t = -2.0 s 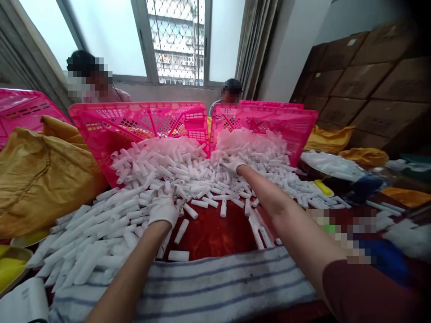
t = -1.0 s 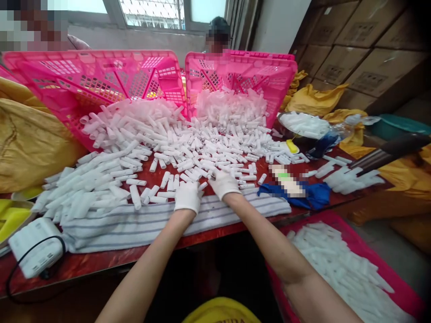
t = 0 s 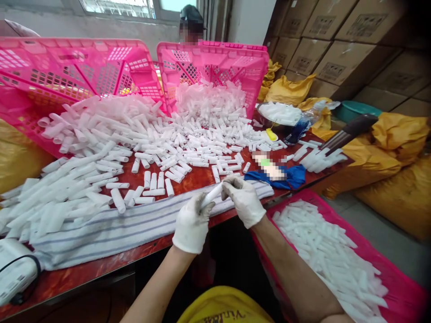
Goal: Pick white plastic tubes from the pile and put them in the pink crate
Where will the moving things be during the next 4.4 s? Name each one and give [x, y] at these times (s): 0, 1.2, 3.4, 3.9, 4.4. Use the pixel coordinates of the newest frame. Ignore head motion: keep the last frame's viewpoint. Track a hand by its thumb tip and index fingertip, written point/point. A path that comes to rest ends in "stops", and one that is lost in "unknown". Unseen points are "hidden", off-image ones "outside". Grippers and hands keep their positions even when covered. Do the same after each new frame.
left hand: [211, 202]/[205, 195] [210, 176]/[211, 177] [181, 177]/[191, 173] [178, 179]/[186, 174] [182, 183]/[182, 184]
right hand: [221, 181]/[224, 186] [232, 172]/[230, 169] [250, 181]/[247, 180] [223, 176]/[220, 168] [223, 189]/[215, 186]

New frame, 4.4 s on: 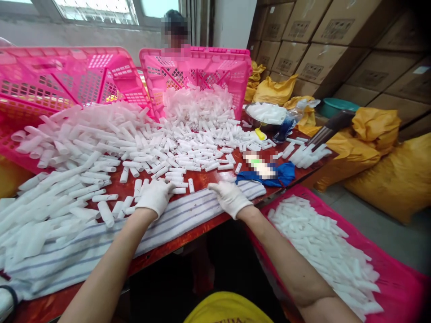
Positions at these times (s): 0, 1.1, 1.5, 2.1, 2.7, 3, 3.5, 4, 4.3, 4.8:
white plastic tube: hidden [209, 202] [206, 206] [209, 207] [213, 213] [212, 212] [234, 209] [189, 193] [169, 187] [169, 187]
translucent plastic tube: hidden [220, 190] [221, 190] [222, 192] [229, 188] [226, 188] [288, 188] [262, 199] [220, 187] [210, 194]
white plastic tube: hidden [182, 186] [182, 186] [182, 186] [182, 186] [182, 186] [182, 186] [185, 185] [190, 190] [199, 205]
left hand: [174, 190]/[173, 191] [211, 206]/[208, 197] [207, 209]/[205, 202] [208, 209]/[208, 208] [210, 210]/[216, 217] [210, 212]/[215, 214] [242, 210]/[236, 201] [187, 187]/[189, 180] [192, 194]/[191, 187] [204, 205]/[198, 199]
right hand: [215, 192]/[208, 189] [222, 188]/[229, 185] unknown

